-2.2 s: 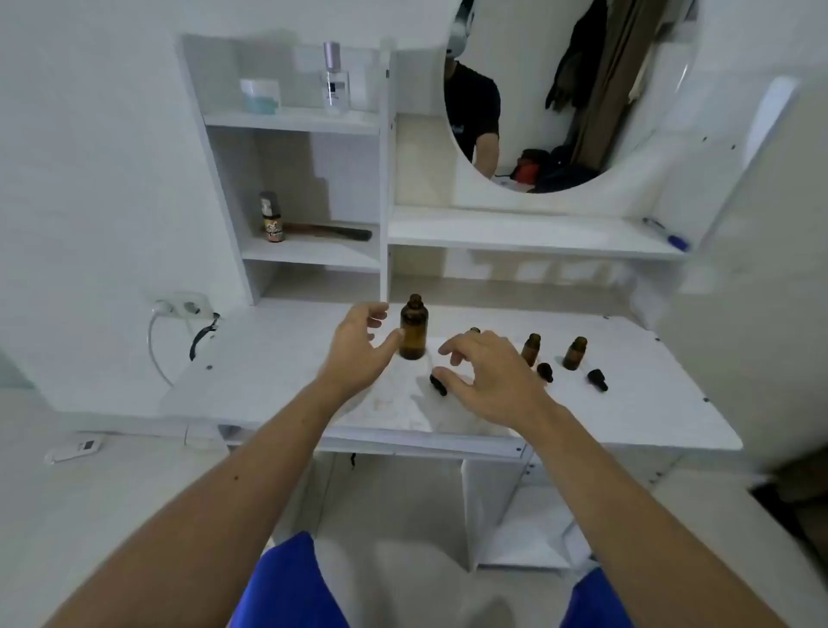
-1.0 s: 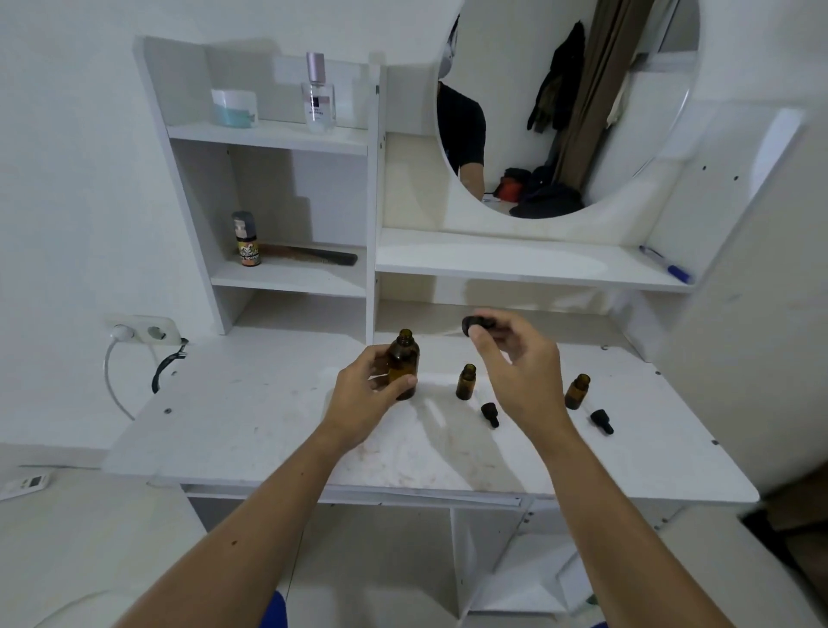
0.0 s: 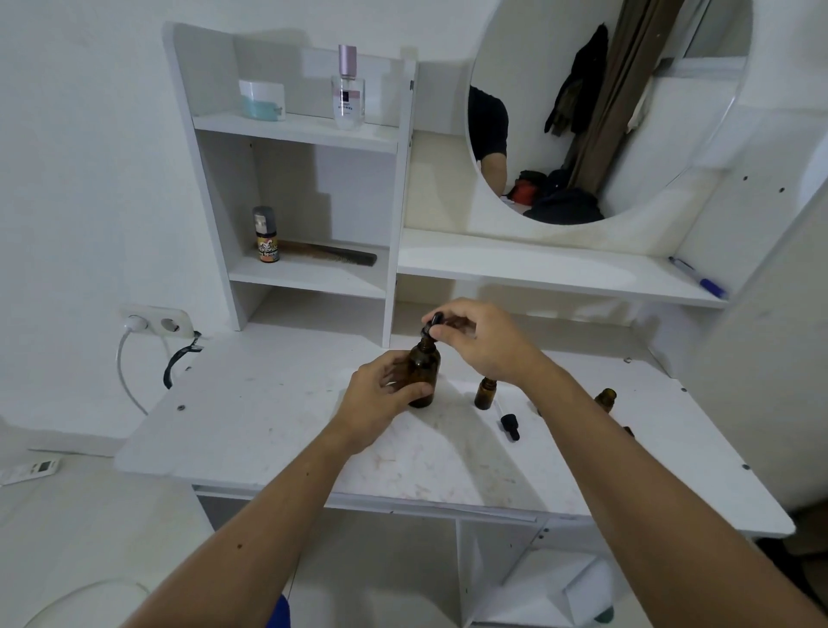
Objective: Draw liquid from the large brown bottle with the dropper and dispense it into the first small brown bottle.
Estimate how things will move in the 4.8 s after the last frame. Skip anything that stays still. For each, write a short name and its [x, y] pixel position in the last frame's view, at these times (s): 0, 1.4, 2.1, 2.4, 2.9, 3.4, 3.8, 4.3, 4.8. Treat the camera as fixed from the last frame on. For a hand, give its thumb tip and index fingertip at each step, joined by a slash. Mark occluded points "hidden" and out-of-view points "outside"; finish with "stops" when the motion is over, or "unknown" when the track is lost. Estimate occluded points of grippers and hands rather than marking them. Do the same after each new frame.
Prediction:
large glass dropper with black cap: [431, 326] [427, 340] [496, 289] [532, 330] [522, 337] [517, 343] [524, 303] [457, 286] [429, 322]
left hand: [427, 388]/[420, 359] [426, 389]/[420, 359] [428, 402]/[391, 368] [471, 423]/[446, 390] [492, 398]/[485, 377] [492, 399]/[485, 377] [450, 421]/[439, 386] [421, 404]/[397, 366] [424, 390]/[410, 363]
right hand: [434, 329]/[426, 325] [430, 325]/[427, 329] [508, 274]/[502, 266] [544, 315]/[536, 311] [531, 324]/[526, 320] [524, 329]/[518, 326] [539, 291]/[535, 284] [466, 274]/[465, 266] [435, 312]/[431, 306]

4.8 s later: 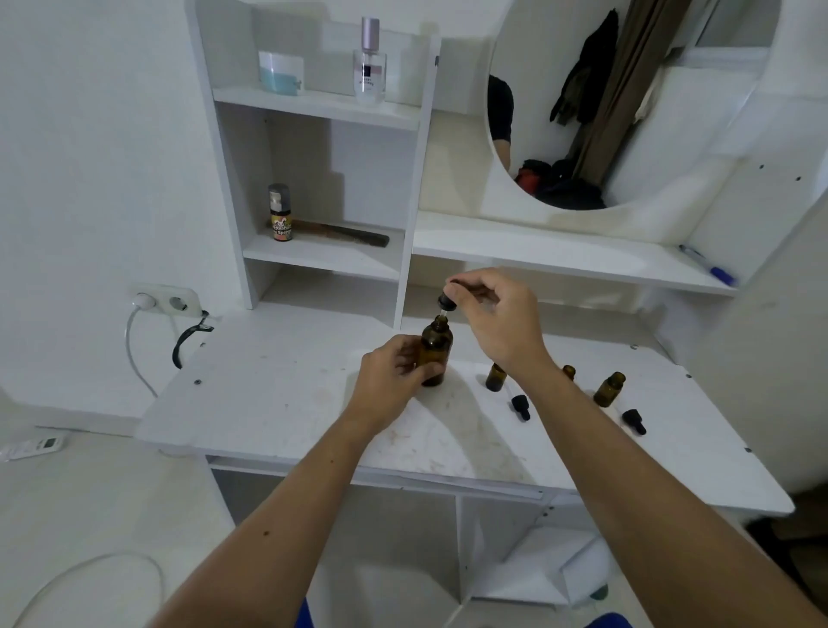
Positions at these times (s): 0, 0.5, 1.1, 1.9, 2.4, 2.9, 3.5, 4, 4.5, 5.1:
large glass dropper with black cap: [446, 302] [443, 313] [498, 253] [566, 317] [549, 318] [528, 331] [534, 300] [480, 273] [441, 308] [442, 311]
left hand: [437, 370]/[423, 344] [435, 367]/[421, 342] [433, 372]/[410, 342] [506, 383]/[487, 352] [502, 379]/[491, 361] [501, 378]/[493, 362] [484, 404]/[470, 377] [445, 376]/[413, 335] [443, 376]/[423, 347] [442, 376]/[424, 346]
right hand: [452, 292]/[448, 285] [451, 298]/[448, 302] [513, 235]/[511, 231] [582, 305]/[578, 301] [562, 307]/[560, 303] [539, 319]/[535, 324] [548, 286]/[548, 279] [490, 261]/[491, 252] [446, 297]/[442, 289] [449, 297]/[446, 297]

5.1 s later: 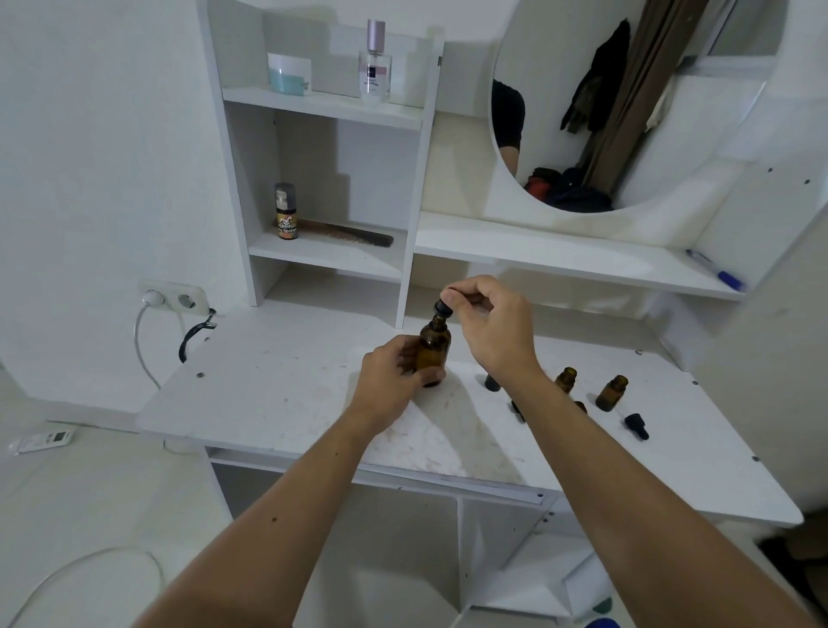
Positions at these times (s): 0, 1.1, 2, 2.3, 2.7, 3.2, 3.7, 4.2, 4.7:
large glass dropper with black cap: [442, 308] [555, 310] [531, 331] [525, 333] [523, 333] [532, 282] [478, 260] [445, 304] [439, 315]
left hand: [442, 375]/[425, 345] [488, 406]/[468, 361] [499, 381]/[495, 364] [498, 382]/[495, 365] [499, 381]/[495, 363] [432, 397]/[422, 372] [444, 385]/[420, 344] [432, 373]/[419, 348] [432, 375]/[418, 347]
right hand: [450, 295]/[446, 295] [570, 296]/[571, 292] [541, 318]/[540, 319] [535, 320]/[534, 325] [532, 322]/[531, 323] [547, 268]/[546, 265] [489, 245]/[489, 236] [449, 294]/[448, 287] [461, 306]/[464, 292]

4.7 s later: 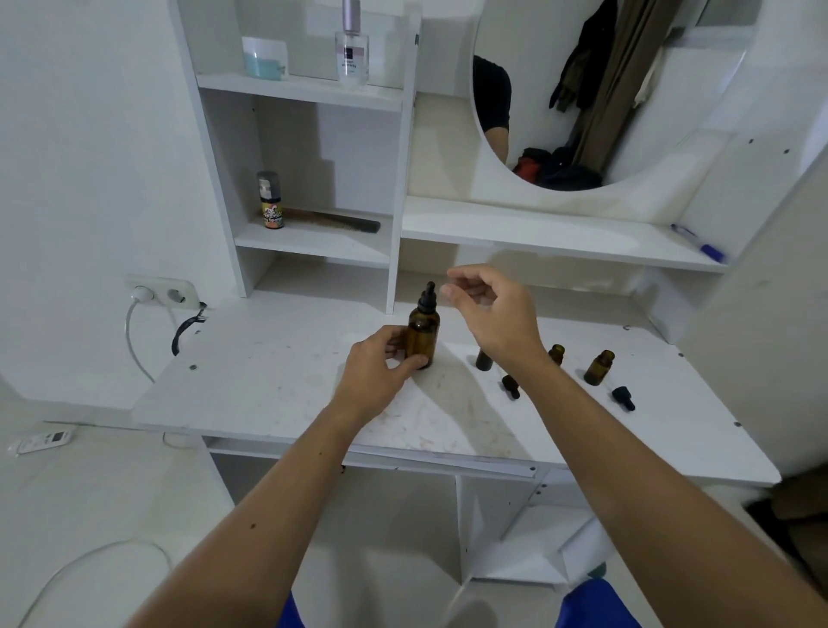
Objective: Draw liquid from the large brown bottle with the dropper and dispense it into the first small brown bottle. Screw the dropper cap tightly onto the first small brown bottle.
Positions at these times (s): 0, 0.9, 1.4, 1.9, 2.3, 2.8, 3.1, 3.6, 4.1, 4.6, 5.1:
small black dropper cap: [510, 386] [513, 385] [531, 338] [508, 327] [491, 341] stops
left hand: [424, 358]/[408, 331] [489, 364]/[473, 335] [490, 360]/[484, 343] stops
right hand: [448, 288]/[451, 274] [512, 383]/[516, 387] [528, 346]/[531, 331] [505, 334]/[505, 322] [501, 343]/[489, 328] [501, 338]/[502, 319] [497, 338]/[509, 323] [493, 342]/[505, 336] stops

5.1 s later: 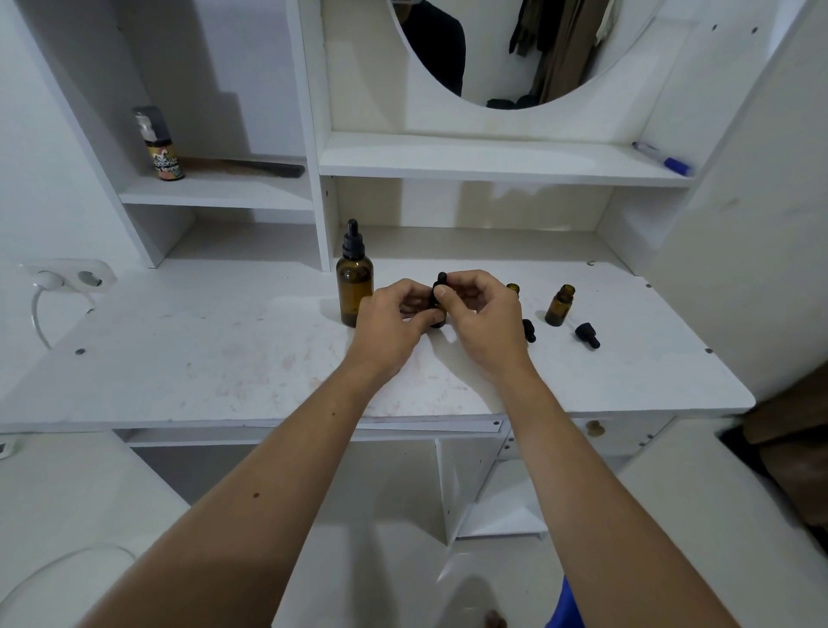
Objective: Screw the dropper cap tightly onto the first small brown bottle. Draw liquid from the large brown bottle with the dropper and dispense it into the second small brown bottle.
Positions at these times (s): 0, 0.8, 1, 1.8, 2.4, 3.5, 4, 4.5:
large glass dropper with black cap: [353, 241] [353, 241] [353, 241] [353, 245] [418, 134] [543, 249] [541, 251] [527, 188]
left hand: [437, 313]/[433, 296] [361, 335]/[345, 316] [359, 319]/[320, 282] [365, 309]/[345, 281] [366, 316]/[332, 284] [513, 310]/[510, 297] [508, 310]/[506, 298] [465, 349]/[450, 318]
right hand: [442, 290]/[445, 279] [415, 249]/[418, 230] [365, 240]/[374, 223] [353, 226]/[354, 231] [425, 110]/[425, 106] [550, 234]/[551, 234] [550, 235]/[550, 235] [540, 169]/[538, 160]

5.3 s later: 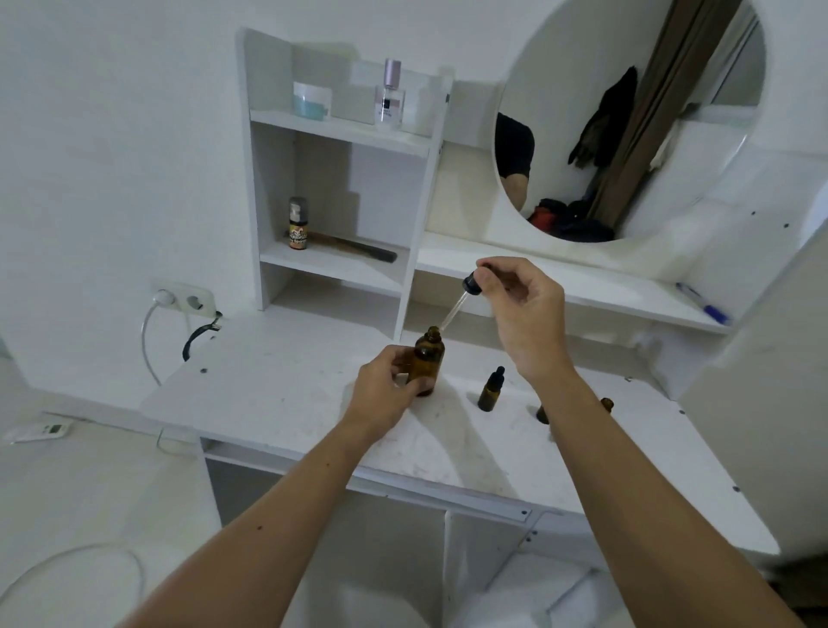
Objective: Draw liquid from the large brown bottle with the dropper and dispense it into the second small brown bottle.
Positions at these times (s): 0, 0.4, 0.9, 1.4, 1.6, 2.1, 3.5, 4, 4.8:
large glass dropper with black cap: [472, 285] [458, 294] [439, 310] [438, 312] [443, 307] [528, 268] [585, 369] [596, 353] [504, 284]
left hand: [432, 383]/[414, 354] [430, 382]/[414, 355] [429, 382]/[415, 356] [429, 380]/[415, 354] [429, 380]/[416, 353] [430, 396]/[401, 362] [553, 411]/[550, 396] [557, 410]/[549, 395] [394, 411]/[381, 372]
right hand: [481, 276]/[481, 267] [464, 285]/[463, 278] [442, 296]/[441, 297] [442, 299]/[440, 296] [448, 295]/[446, 289] [540, 254]/[539, 246] [595, 356]/[593, 361] [607, 342]/[603, 341] [517, 273]/[517, 268]

